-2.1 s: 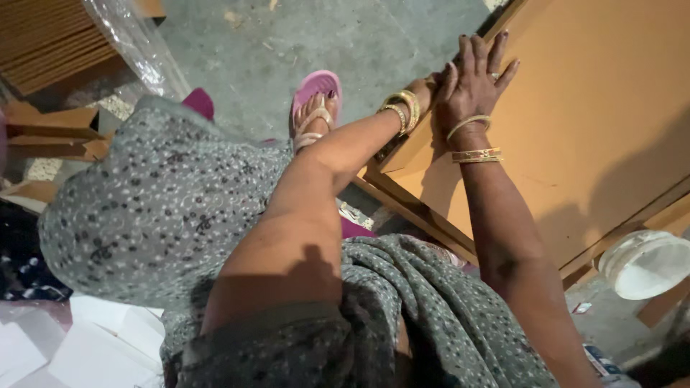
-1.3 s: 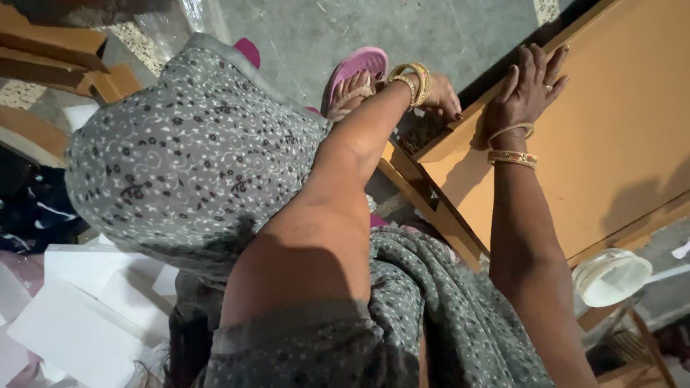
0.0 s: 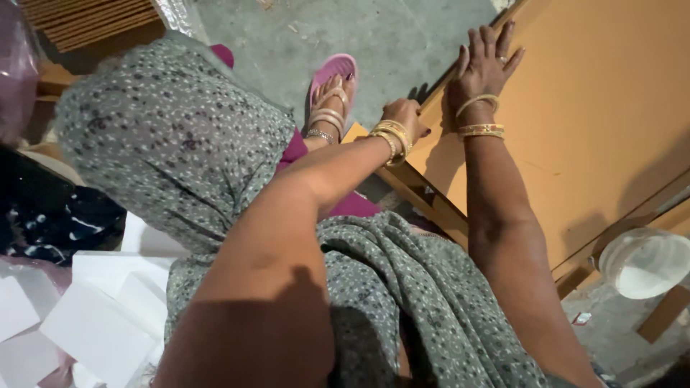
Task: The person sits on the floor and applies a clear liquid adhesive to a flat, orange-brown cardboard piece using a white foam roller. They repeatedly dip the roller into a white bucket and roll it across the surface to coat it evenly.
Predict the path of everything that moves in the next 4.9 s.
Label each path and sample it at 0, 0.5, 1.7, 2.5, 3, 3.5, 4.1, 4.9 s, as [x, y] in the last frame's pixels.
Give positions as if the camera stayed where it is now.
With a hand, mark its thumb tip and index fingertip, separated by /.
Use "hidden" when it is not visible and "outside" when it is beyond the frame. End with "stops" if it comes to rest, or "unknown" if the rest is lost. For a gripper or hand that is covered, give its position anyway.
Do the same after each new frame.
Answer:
large flat cardboard-covered panel: [577, 124] [577, 124] [577, 124] [577, 124] [577, 124] [577, 124] [577, 124] [555, 189]
left hand: [428, 131]/[418, 115] [433, 130]/[422, 116] [431, 130]/[416, 115] [467, 54]/[469, 61] [476, 70]/[466, 59] [521, 29]/[499, 28] [474, 86]/[451, 69] [451, 131]/[439, 116]
right hand: [465, 50]/[471, 32] [466, 49]/[469, 35] [449, 88]/[467, 58] [416, 158]/[440, 114] [405, 136]/[416, 103] [403, 141]/[412, 108] [414, 152]/[433, 117] [604, 279]/[603, 278]

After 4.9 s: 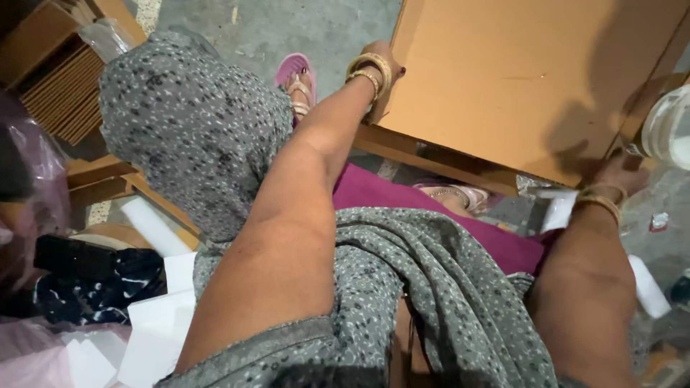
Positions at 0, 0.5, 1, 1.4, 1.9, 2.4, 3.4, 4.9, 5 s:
large flat cardboard-covered panel: [523, 70] [536, 61] [530, 49] [530, 36] [517, 40] [527, 49] [552, 58] [499, 50] [497, 48]
left hand: [402, 70]/[386, 63] [401, 66]/[382, 57] [391, 56]/[382, 65] [392, 51]/[369, 53] [392, 44]/[367, 45] [404, 36]/[382, 33] [413, 26]/[387, 25] outside outside
right hand: [626, 134]/[627, 135] [600, 151]/[613, 156] [590, 144]/[634, 148] [582, 142]/[606, 143] [576, 131]/[584, 139] [594, 132]/[618, 140] [623, 120]/[637, 145] [588, 118]/[576, 140] [583, 122]/[567, 140]

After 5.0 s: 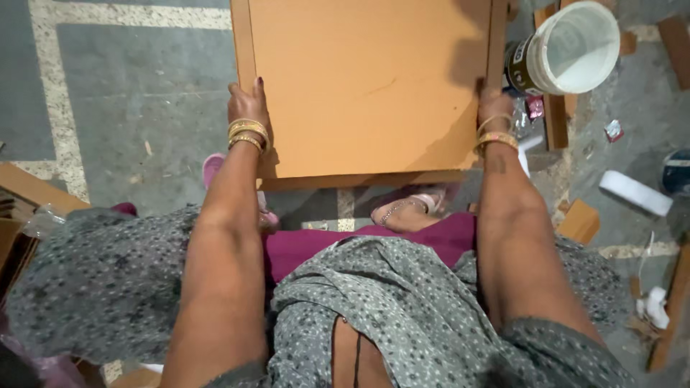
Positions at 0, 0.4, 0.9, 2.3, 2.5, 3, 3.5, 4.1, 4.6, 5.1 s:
large flat cardboard-covered panel: [369, 65] [367, 80] [368, 78] [346, 77] [350, 82] [346, 67] [323, 86] stops
left hand: [259, 80]/[241, 91] [254, 79]/[237, 92] [257, 82]/[241, 102] [254, 104]/[239, 122] [246, 101]/[235, 119] [246, 88]/[239, 102] [241, 115]/[232, 122] [236, 118]/[231, 120] [243, 125]/[240, 125] [240, 126]/[238, 125]
right hand: [480, 80]/[482, 99] [471, 105]/[497, 112] [487, 94]/[496, 123] [480, 97]/[484, 103] [484, 96]/[484, 114] [482, 82]/[484, 101] [400, 90]/[409, 83] [373, 153]/[355, 108] stops

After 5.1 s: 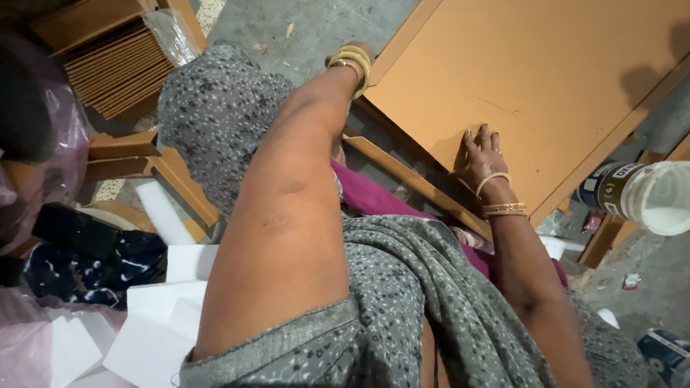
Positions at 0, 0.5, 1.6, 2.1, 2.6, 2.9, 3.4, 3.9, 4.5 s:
long notched cardboard edge strip: [418, 183] [418, 183] [418, 183] [418, 183] [418, 183] [418, 183] [418, 183] [425, 202] [517, 214]
left hand: [363, 68]/[359, 66] [363, 69]/[359, 65] [371, 62]/[367, 55] [375, 77]/[369, 62] [382, 65]/[366, 57] [380, 69]/[368, 58] [380, 73]/[373, 59] [376, 71]/[372, 61] [364, 73]/[359, 58]
right hand: [451, 176]/[467, 131] [451, 177]/[468, 131] [451, 178]/[465, 133] [453, 183]/[470, 137] [453, 178]/[470, 136] [454, 181]/[470, 141] [410, 188]/[416, 177] [419, 212]/[420, 212] [476, 235]/[474, 228]

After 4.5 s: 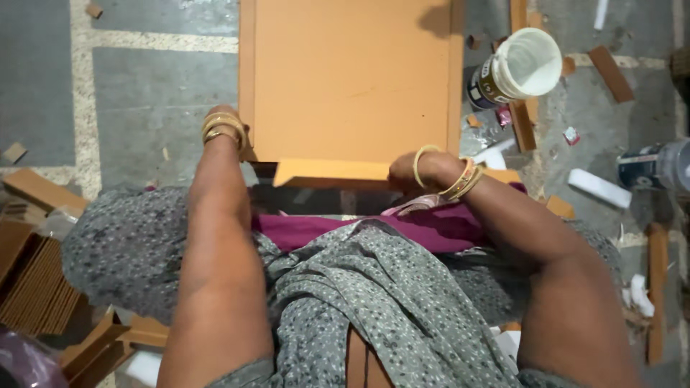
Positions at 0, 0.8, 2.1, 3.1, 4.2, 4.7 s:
long notched cardboard edge strip: [394, 174] [389, 104] [393, 97] [393, 119] [394, 89] [397, 91]
white foam piece: [496, 161] [496, 161] [496, 161] [501, 202] [543, 159] [533, 203]
left hand: [246, 136]/[233, 129] [245, 110]/[233, 102] [275, 72]/[275, 68] [263, 112]/[273, 101] [261, 93]/[270, 94] [267, 87]/[275, 93]
right hand: [411, 194]/[407, 189] [398, 153]/[394, 150] [589, 214]/[595, 211] [493, 224]/[509, 217] [541, 183]/[556, 179] [519, 211]/[535, 207]

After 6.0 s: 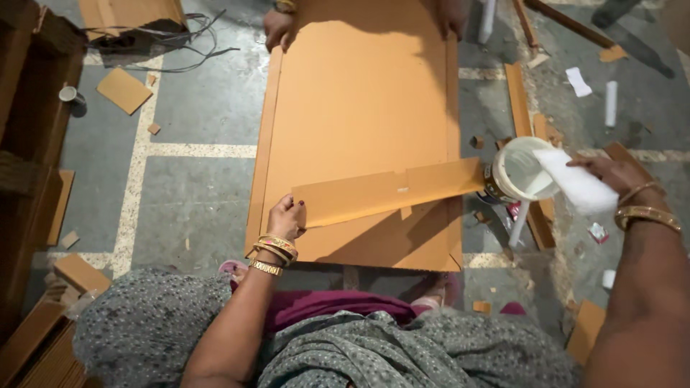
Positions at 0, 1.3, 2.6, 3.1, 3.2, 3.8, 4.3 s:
long notched cardboard edge strip: [394, 192] [392, 209] [394, 209] [399, 198] [402, 195] [401, 195] [389, 191]
white foam piece: [577, 181] [531, 196] [526, 180] stops
folded cardboard edge strip: [586, 332] [586, 332] [588, 350] outside [680, 202] [384, 56] [384, 56]
left hand: [302, 202]/[304, 194] [301, 228]/[296, 220] [297, 228]/[296, 229] [303, 217]/[305, 212] [305, 213]/[307, 206] [304, 208]/[309, 203] [295, 218]/[286, 204]
right hand: [583, 163]/[572, 165] [550, 198]/[555, 180] [578, 325]/[598, 337] outside/[687, 223] outside/[687, 180] [453, 75]/[447, 73] [555, 153]/[551, 146]

